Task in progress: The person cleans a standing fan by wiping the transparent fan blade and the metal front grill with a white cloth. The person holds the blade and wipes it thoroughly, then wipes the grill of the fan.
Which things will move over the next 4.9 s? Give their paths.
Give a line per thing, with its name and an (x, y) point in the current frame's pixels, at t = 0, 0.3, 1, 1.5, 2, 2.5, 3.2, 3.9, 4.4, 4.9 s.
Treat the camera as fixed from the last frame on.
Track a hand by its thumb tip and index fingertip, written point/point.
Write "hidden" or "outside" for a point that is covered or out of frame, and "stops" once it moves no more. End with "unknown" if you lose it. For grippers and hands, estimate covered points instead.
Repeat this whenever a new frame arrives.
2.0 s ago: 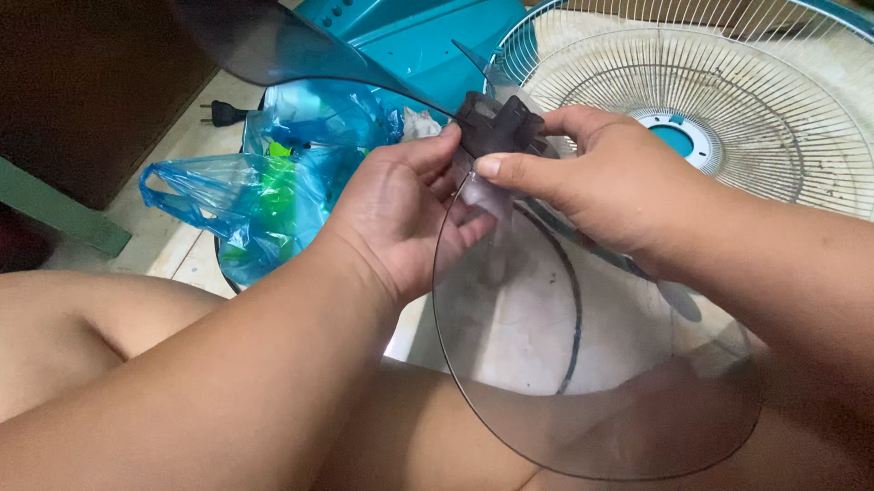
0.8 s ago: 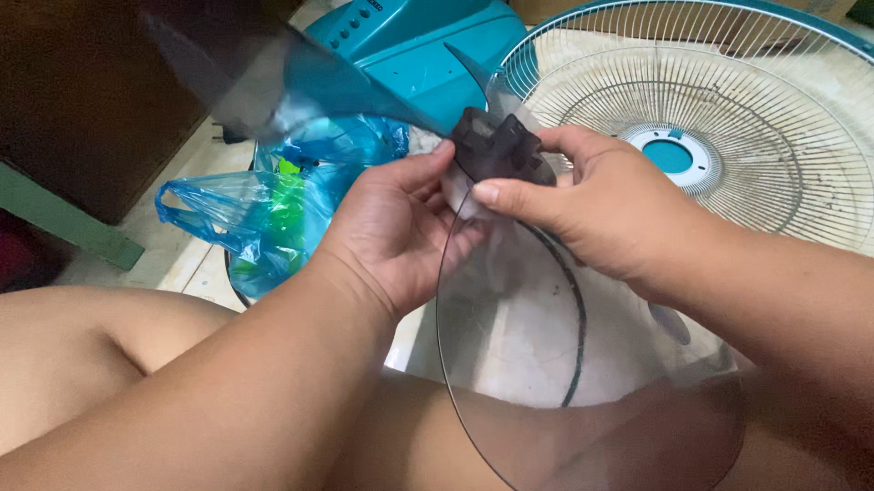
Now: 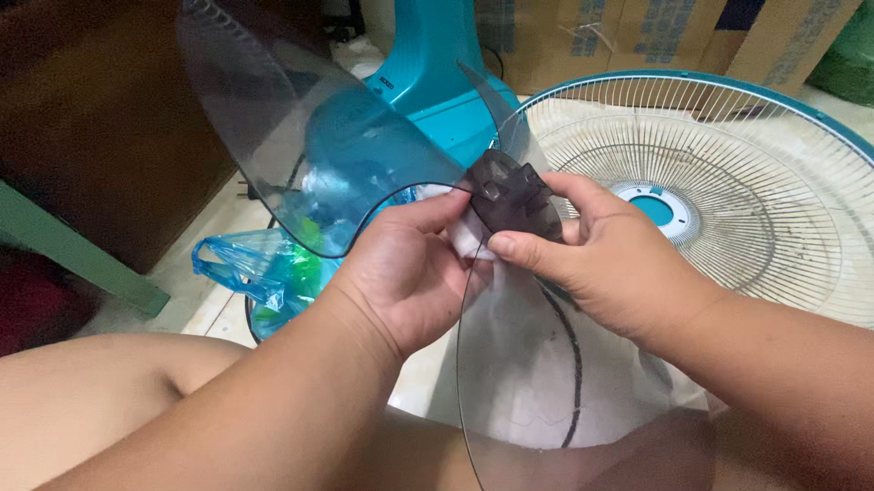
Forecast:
transparent fan blade with dark hub: (508, 198) (502, 163) hidden hidden hidden hidden (541, 195) (537, 176) (418, 142) (443, 132)
white cleaning cloth: (467, 235) (468, 223) (463, 213) (589, 59) outside (848, 49) (509, 236) (513, 291) (410, 287) (330, 342)
blue plastic bag with green contents: (289, 259) (289, 259) (289, 259) (289, 259) (289, 259) (289, 259) (289, 259) (289, 259) (289, 259) (338, 251)
left hand: (455, 188)/(482, 182) (448, 119)/(488, 129) (415, 54)/(443, 71) outside (847, 113)/(814, 35) outside (469, 116)/(471, 97) (521, 171)/(496, 153) (413, 205)/(390, 196) (357, 284)/(358, 277)
right hand: (508, 248)/(531, 192) (503, 226)/(528, 179) (635, 330)/(530, 144) outside outside outside/(829, 23) outside/(751, 82) outside/(811, 109) (710, 89)/(660, 102) (644, 130)/(615, 125)

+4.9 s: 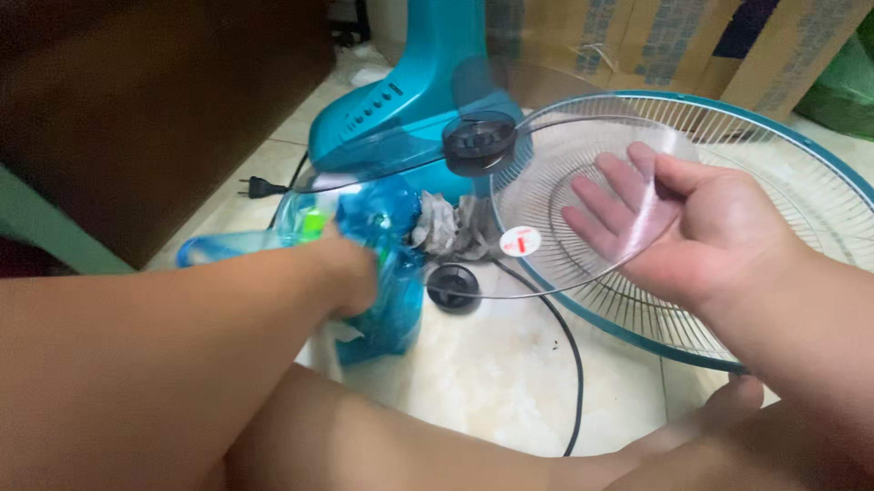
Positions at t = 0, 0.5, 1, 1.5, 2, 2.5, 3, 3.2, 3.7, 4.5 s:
transparent fan blade with dark hub: (479, 142) (418, 167) (329, 196) (420, 216) (346, 214) stops
white cleaning cloth: (332, 344) (320, 348) (343, 333) (373, 314) (453, 261) (487, 243) (602, 194) (598, 173) (589, 228) (663, 261)
round wire fan grill with teal rim: (669, 218) (669, 218) (669, 218) (669, 218) (659, 251) (772, 131) (780, 80) (725, 179) (675, 241) (691, 250)
blue plastic bag with green contents: (348, 252) (261, 249) (200, 256) stops
left hand: (362, 287)/(361, 280) (313, 296)/(313, 294) (323, 227)/(320, 211) (397, 222)/(394, 173) (459, 196)/(454, 179) (473, 187)/(490, 199) (593, 116)/(608, 121) (628, 68)/(631, 83) (586, 150)/(587, 157) (679, 333)/(677, 287)
right hand: (653, 152)/(624, 145) (560, 215)/(540, 202) (432, 216)/(413, 237) (564, 310)/(578, 286) (620, 370)/(650, 364) outside outside outside outside (654, 369)/(712, 254)

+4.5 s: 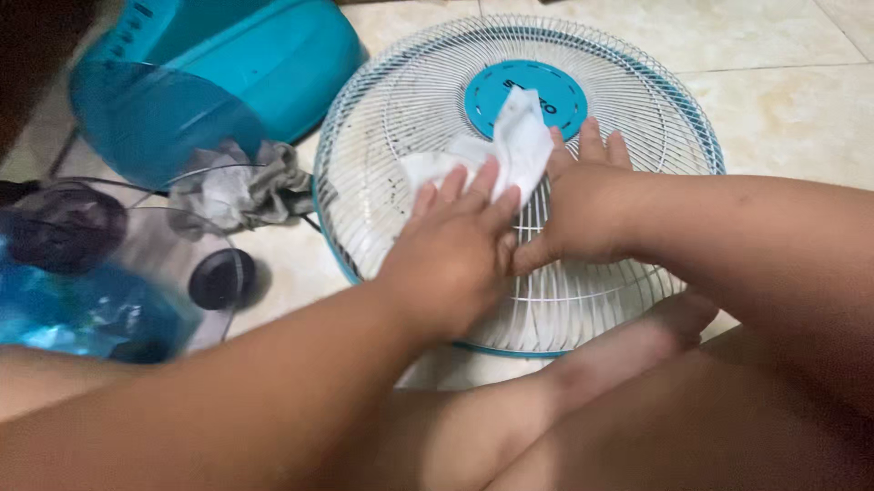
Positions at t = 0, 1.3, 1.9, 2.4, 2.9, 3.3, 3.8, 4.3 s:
white cleaning cloth: (494, 157) (443, 155) (506, 117) (499, 108) (395, 90) (433, 135) (521, 126) (321, 177)
left hand: (522, 234)/(518, 183) (418, 151)/(396, 157) (513, 160)/(498, 103) (538, 127)/(483, 78) (423, 87)/(393, 93) (456, 173)/(420, 131) (537, 154)/(531, 115) (342, 192)/(302, 194)
right hand: (520, 274)/(557, 132) (503, 280)/(562, 124) (502, 285)/(556, 129) (507, 283)/(559, 128) (503, 285)/(559, 124) (497, 285)/(556, 125) (513, 288)/(531, 164) (496, 284)/(557, 123)

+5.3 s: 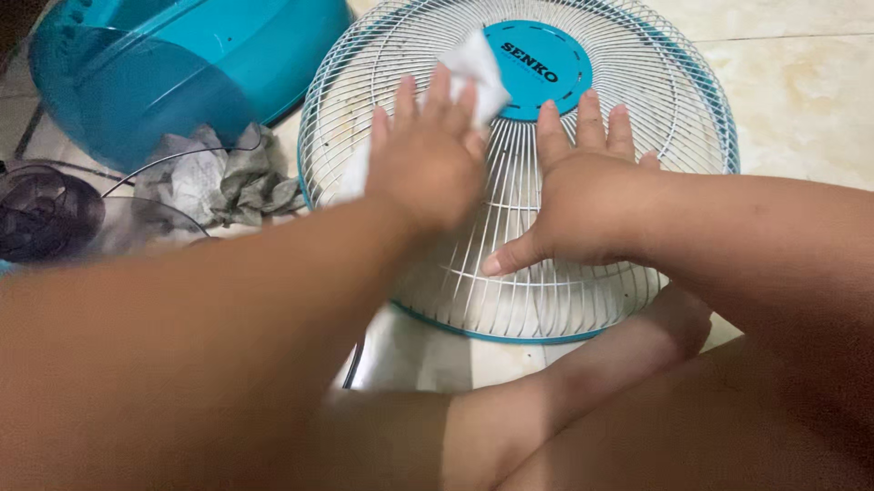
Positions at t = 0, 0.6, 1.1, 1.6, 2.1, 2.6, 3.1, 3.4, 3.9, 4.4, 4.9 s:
white cleaning cloth: (444, 102) (446, 138) (326, 180) (455, 96) (323, 126) (416, 121) (427, 142) (523, 179) (494, 43) (434, 239) (444, 229)
left hand: (475, 124)/(457, 78) (491, 165)/(432, 113) (324, 154)/(257, 177) (438, 137)/(408, 91) (278, 77)/(316, 89) (304, 12)/(395, 18) (291, 31)/(314, 37) (470, 99)/(488, 73) (461, 82)/(471, 18) (479, 312)/(474, 261) (482, 297)/(487, 211)
right hand: (493, 280)/(556, 104) (500, 283)/(555, 108) (488, 281)/(558, 104) (487, 278)/(555, 103) (488, 245)/(554, 108) (479, 127)/(474, 141) (521, 112)/(503, 138) (514, 60)/(437, 108) (637, 92)/(604, 75) (614, 146)/(594, 103) (594, 151)/(599, 113)

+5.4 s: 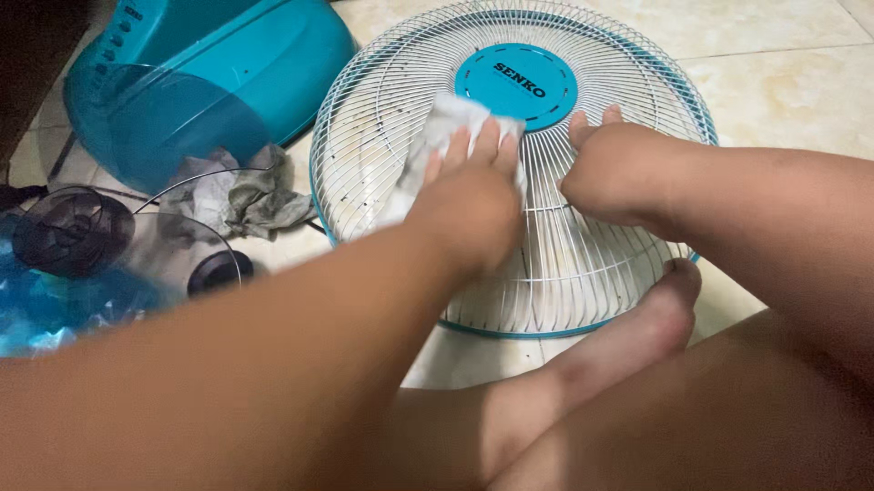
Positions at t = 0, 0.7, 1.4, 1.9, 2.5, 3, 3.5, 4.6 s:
white cleaning cloth: (444, 147) (444, 160) (437, 197) (470, 109) (472, 116) (463, 153) (447, 147) (443, 253)
left hand: (505, 202)/(507, 131) (520, 207)/(527, 136) (506, 242)/(516, 167) (541, 159)/(536, 91) (524, 191)/(536, 115) (513, 220)/(524, 153) (490, 215)/(487, 171) (469, 337)/(527, 274)
right hand: (575, 184)/(584, 112) (579, 191)/(578, 115) (577, 192)/(580, 117) (584, 192)/(580, 117) (602, 171)/(566, 125) (598, 175)/(568, 132) (591, 183)/(565, 128) (584, 181)/(567, 130)

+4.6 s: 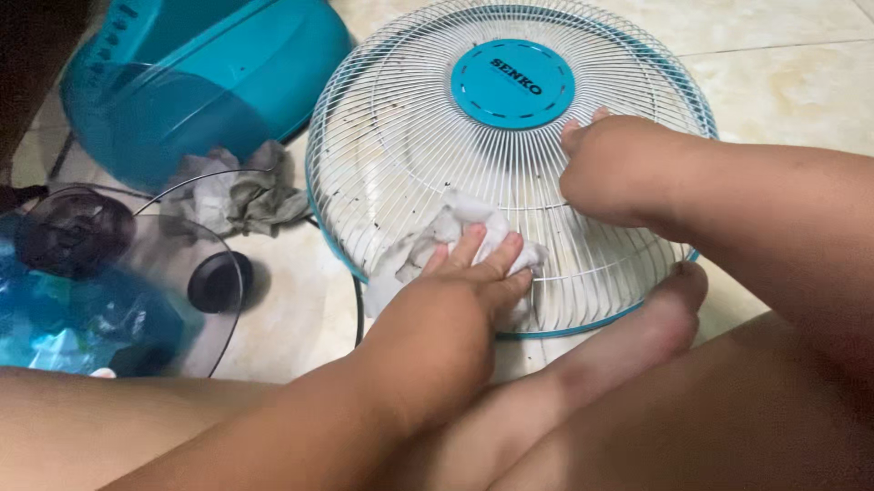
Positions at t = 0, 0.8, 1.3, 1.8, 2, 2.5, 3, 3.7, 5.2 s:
white cleaning cloth: (444, 248) (432, 244) (387, 222) (401, 176) (388, 146) (415, 186) (429, 159) (344, 219) (448, 159)
round wire fan grill with teal rim: (512, 123) (512, 123) (512, 123) (513, 121) (510, 124) (500, 125) (511, 126) (508, 126) (504, 106)
left hand: (470, 331)/(527, 269) (499, 266)/(463, 189) (440, 225)/(399, 163) (452, 184)/(424, 127) (445, 150)/(433, 98) (465, 207)/(459, 150) (487, 162)/(462, 110) (305, 185)/(302, 175) (512, 200)/(521, 146)
right hand: (585, 175)/(568, 123) (599, 180)/(569, 123) (592, 180)/(569, 134) (583, 157)/(612, 162) (583, 166)/(609, 181) (580, 184)/(619, 187) (589, 179)/(624, 181) (576, 185)/(616, 179) (548, 263)/(538, 148)

